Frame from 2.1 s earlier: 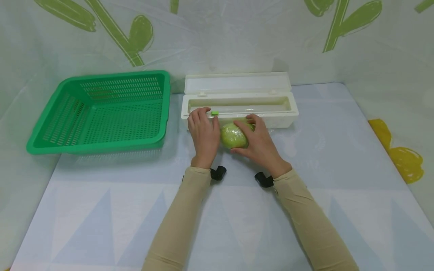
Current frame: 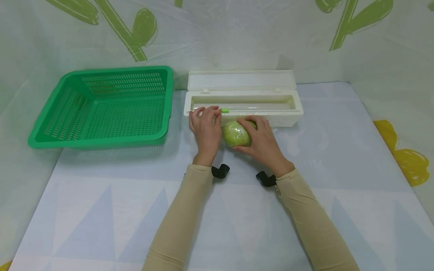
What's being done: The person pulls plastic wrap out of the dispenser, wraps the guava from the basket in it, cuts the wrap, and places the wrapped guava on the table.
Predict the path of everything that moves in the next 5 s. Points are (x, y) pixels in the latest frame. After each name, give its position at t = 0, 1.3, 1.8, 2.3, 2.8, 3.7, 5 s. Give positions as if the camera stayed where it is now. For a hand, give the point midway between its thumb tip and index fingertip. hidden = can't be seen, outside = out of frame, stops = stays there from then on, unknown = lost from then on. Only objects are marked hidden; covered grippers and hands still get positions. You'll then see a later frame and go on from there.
small green slide cutter: (224, 111) (229, 111) (230, 110) (233, 110) (236, 110) (240, 110) (240, 112)
left hand: (220, 113) (223, 113) (224, 113) (223, 115) (223, 116) (224, 119) (242, 133)

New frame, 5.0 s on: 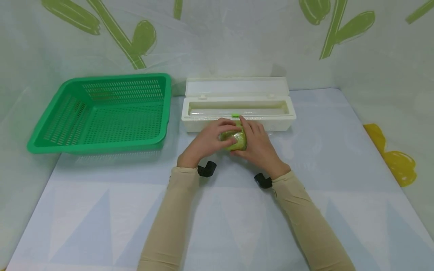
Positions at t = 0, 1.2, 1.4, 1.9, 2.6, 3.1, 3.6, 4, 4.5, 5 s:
left hand: (238, 136) (231, 130) stops
right hand: (234, 136) (235, 120) (233, 120) (234, 117) (234, 118) (235, 117) (239, 113) (240, 110) (244, 110) (245, 110)

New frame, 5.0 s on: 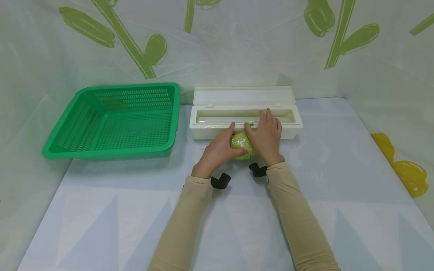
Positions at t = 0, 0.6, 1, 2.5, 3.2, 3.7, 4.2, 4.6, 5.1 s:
small green slide cutter: (250, 123) (253, 123) (254, 123) (259, 123) (260, 123) (262, 123) (265, 122) stops
right hand: (252, 117) (255, 116) (262, 116) (266, 116) (264, 117) (266, 116) (268, 115) (273, 114) (277, 114)

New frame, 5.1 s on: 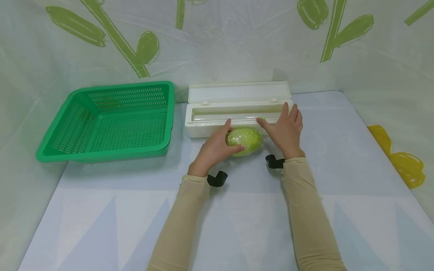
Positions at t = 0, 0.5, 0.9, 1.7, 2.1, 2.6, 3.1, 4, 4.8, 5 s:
small green slide cutter: (262, 119) (264, 119) (267, 119) (269, 120) (270, 119) (275, 119) (277, 119) (283, 118) (287, 118) (287, 117)
right hand: (272, 110) (274, 110) (276, 111) (279, 112) (279, 112) (281, 112) (282, 112) (286, 111) (289, 112) (290, 111)

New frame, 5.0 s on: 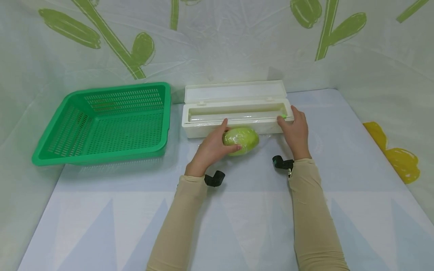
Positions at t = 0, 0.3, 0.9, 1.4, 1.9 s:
small green slide cutter: (283, 116) (284, 116) (291, 116) (293, 117) hidden
left hand: (233, 132) (233, 132) (233, 132) (238, 139) unknown

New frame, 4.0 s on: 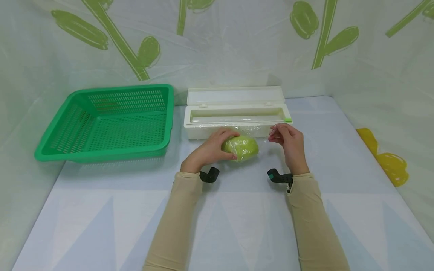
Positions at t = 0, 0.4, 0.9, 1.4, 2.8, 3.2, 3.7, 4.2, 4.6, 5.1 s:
clear plastic wrap sheet: (247, 140) (246, 141) (240, 141) (242, 140) (238, 141) (238, 142) (236, 140) (229, 144) (225, 144) (225, 145)
left hand: (237, 147) (237, 147) (236, 143) (237, 145) (237, 145) (237, 147) (234, 141) (218, 133) (199, 139) (201, 143)
right hand: (274, 127) (265, 127) (247, 141) (258, 130) (239, 140) stops

